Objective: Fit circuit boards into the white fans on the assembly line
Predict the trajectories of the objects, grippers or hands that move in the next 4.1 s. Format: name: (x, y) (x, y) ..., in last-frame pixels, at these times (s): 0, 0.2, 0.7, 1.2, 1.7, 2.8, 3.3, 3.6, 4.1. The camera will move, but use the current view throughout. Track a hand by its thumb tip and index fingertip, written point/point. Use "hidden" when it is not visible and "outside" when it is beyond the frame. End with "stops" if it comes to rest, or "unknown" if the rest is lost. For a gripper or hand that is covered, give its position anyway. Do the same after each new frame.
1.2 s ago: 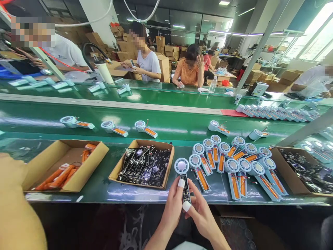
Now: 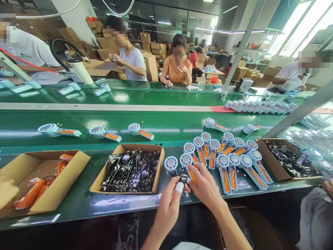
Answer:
white handheld fan: (188, 167) (187, 164) (189, 179) stops
black circuit board: (183, 181) (187, 188) (173, 193) (175, 189) (174, 190) (179, 188) (181, 188) (179, 184) (178, 184)
left hand: (182, 182)/(188, 181) (193, 190)/(194, 193) (176, 193)/(179, 189) (185, 185)/(187, 188) (182, 187)/(179, 179) (181, 190)/(185, 190) (178, 193)/(184, 195) (178, 188)/(184, 188) (177, 190)/(181, 185)
right hand: (194, 178)/(185, 168) (192, 176)/(187, 172) (191, 186)/(189, 190) (196, 192)/(187, 181) (191, 188)/(183, 186) (188, 185)/(182, 186) (187, 185)/(180, 187) (195, 184)/(186, 181) (190, 183)/(183, 183)

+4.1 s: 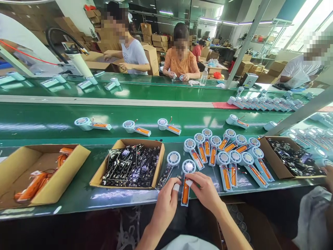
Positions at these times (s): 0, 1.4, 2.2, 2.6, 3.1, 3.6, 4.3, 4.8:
black circuit board: (178, 181) (182, 182) (175, 187) (174, 188) (177, 183) (180, 184) (176, 191) (173, 192)
left hand: (177, 186)/(182, 182) (177, 191)/(183, 179) (178, 188)/(184, 178) (178, 186)/(187, 180) (172, 189)/(183, 174) (172, 192)/(183, 177) (174, 190)/(183, 182) (174, 189)/(183, 183)
right hand: (190, 180)/(183, 179) (189, 180)/(184, 183) (190, 181)/(184, 183) (187, 180)/(181, 182) (192, 188)/(185, 190) (190, 176)/(188, 177) (190, 184)/(184, 184) (188, 183)/(183, 185)

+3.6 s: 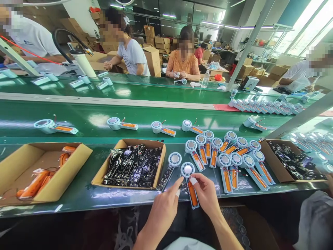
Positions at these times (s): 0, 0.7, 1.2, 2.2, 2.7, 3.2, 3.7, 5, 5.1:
white handheld fan: (189, 178) (188, 175) (188, 175) (190, 181) (186, 188) (184, 183) (180, 178) (183, 176) (182, 176)
black circuit board: (180, 185) (176, 192) (173, 193) (203, 201) (203, 210) (201, 203) (198, 193) (190, 193) (189, 194)
left hand: (173, 193)/(184, 179) (175, 191)/(184, 183) (175, 190)/(184, 184) (178, 181)/(184, 186) (188, 184)/(192, 197) (187, 188)/(189, 179) (178, 185)/(179, 177) (180, 186)/(182, 176) (181, 186)/(179, 174)
right hand: (191, 178)/(188, 178) (191, 185)/(185, 185) (189, 184)/(183, 186) (192, 185)/(192, 187) (194, 197)/(193, 198) (194, 186)/(193, 186) (191, 191)/(189, 194) (190, 196)/(186, 179) (189, 198)/(186, 178)

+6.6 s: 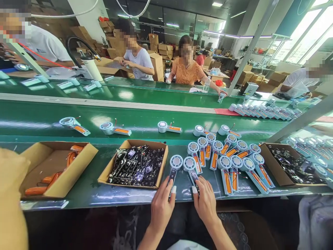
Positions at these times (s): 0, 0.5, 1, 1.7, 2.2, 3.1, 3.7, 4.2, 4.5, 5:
white handheld fan: (175, 169) (174, 172) (178, 175) (177, 179) (177, 176) (175, 166) (178, 164) (182, 162) (181, 163) (203, 118)
white handheld fan: (191, 171) (191, 174) (196, 180) (195, 186) (195, 181) (191, 168) (193, 165) (193, 163) (189, 159) (211, 117)
black circuit board: (172, 182) (172, 183) (174, 182) (175, 183) (174, 182) (174, 181) (174, 182) (182, 177) hidden hidden
left hand: (171, 190)/(173, 181) (172, 189)/(174, 176) (174, 187)/(176, 176) (174, 187)/(176, 176) (174, 187)/(176, 176) (175, 187)/(175, 175) (176, 186)/(173, 174) (172, 193)/(178, 177) unknown
right hand: (198, 190)/(194, 181) (197, 190)/(193, 177) (195, 187)/(191, 178) (197, 191)/(193, 183) (196, 191)/(193, 177) (194, 191)/(192, 179) (194, 191)/(192, 177) (181, 187)/(184, 175) (189, 175)/(188, 168) (205, 124)/(207, 121)

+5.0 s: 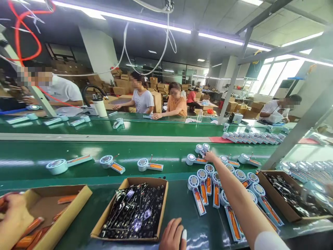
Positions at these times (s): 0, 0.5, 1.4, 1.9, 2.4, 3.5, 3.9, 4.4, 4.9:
white handheld fan: (200, 151) (214, 156) stops
white handheld fan: (207, 149) (220, 154) stops
white handheld fan: (110, 163) (110, 163) (118, 161) (135, 154) (184, 221) (177, 199) (174, 204) (176, 210) (182, 213)
white handheld fan: (148, 165) (148, 165) (128, 158) (144, 152) (195, 217) (191, 217) (190, 209) (196, 207) (198, 209)
white handheld fan: (195, 160) (187, 156) (133, 151) (152, 150) (202, 202) (195, 193) stops
right hand: (202, 153)/(204, 150) (184, 162)/(184, 159) (125, 162)/(128, 157) (141, 156)/(144, 155) (186, 244)/(187, 214) (202, 215)/(198, 201) (200, 223)/(191, 204) (202, 220)/(201, 205) (188, 237)/(182, 218)

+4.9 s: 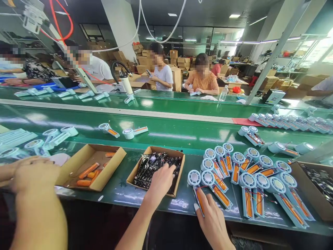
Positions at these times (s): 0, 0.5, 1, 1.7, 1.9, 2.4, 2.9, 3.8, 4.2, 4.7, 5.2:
black circuit board: hidden (168, 173) (182, 200) (185, 203) (183, 203) (181, 203) (185, 204) (187, 201) (183, 198) stops
left hand: (169, 176)/(175, 173) (166, 173)/(167, 173) (184, 200)/(183, 191) (192, 201)/(195, 201) (191, 199)/(191, 202) (189, 200)/(189, 205) (187, 203)/(188, 217) (185, 205)/(187, 214) (183, 203)/(189, 202) (177, 212)/(191, 197) (181, 205)/(188, 205)
right hand: (200, 204)/(196, 188) (199, 200)/(192, 193) (200, 196)/(196, 195) (199, 202)/(194, 202) (199, 204)/(193, 202) (198, 201)/(188, 201) (196, 201)/(189, 203) (195, 198)/(187, 197) (205, 198)/(200, 187) (198, 190)/(195, 186) (192, 195)/(187, 195)

